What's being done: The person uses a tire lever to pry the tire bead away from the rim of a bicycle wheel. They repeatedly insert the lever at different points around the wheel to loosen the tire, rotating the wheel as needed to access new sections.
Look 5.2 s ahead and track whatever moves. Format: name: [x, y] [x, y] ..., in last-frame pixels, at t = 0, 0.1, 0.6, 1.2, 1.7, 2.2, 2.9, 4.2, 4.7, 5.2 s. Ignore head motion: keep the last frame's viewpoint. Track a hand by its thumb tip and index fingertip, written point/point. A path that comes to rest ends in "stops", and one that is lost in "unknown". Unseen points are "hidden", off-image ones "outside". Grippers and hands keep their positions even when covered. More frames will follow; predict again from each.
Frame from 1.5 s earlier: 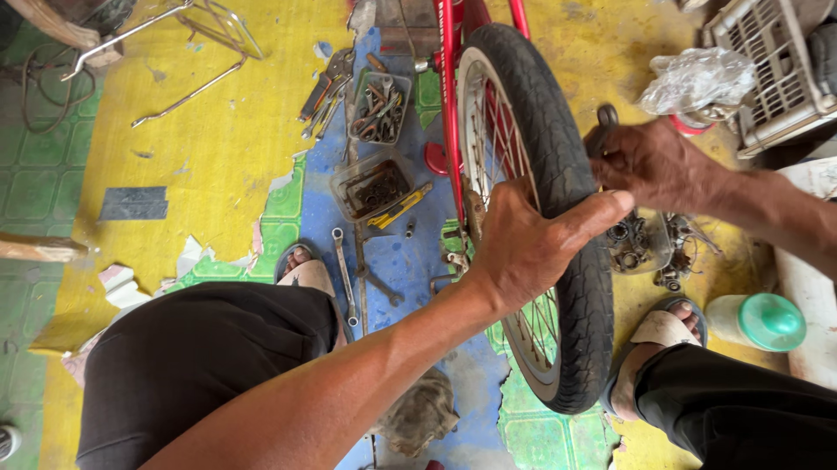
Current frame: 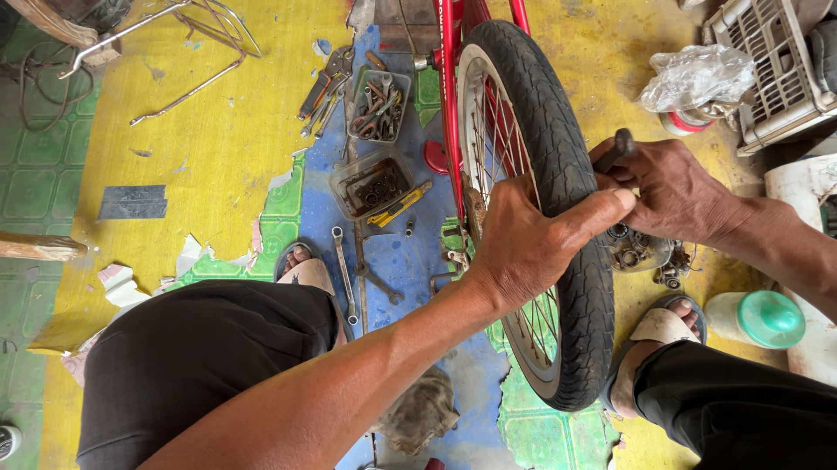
dark metal wrench: [611, 157] [606, 157] [580, 101] [601, 79] [630, 201] [590, 123] [616, 90] hidden [609, 81] [642, 200]
left hand: [611, 220]/[631, 199] [609, 221]/[631, 198] [615, 217]/[638, 199] [605, 221]/[638, 202] [609, 219]/[633, 198] [614, 223]/[629, 209] [612, 220]/[632, 203] [625, 228]/[628, 220] [622, 223]/[641, 210] [609, 220]/[632, 200]
right hand: [596, 186]/[597, 168] [596, 194]/[590, 172] [577, 128]/[581, 147] [588, 97]/[595, 119] [620, 217]/[613, 200] [590, 157]/[591, 154] [600, 104]/[601, 124] [544, 134]/[540, 148] [601, 96]/[596, 117] [616, 217]/[605, 195]

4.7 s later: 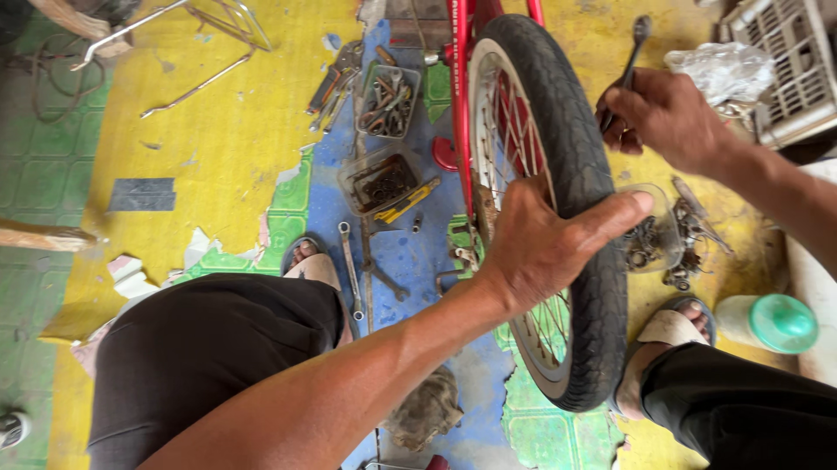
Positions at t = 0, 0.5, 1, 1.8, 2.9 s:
dark metal wrench: [624, 78] [654, 200] [619, 143] [625, 81] [611, 116]
right hand: [615, 93]/[610, 115] [627, 216]/[617, 194] [606, 182]/[609, 170] [613, 103]/[611, 121] [605, 150]/[603, 153]

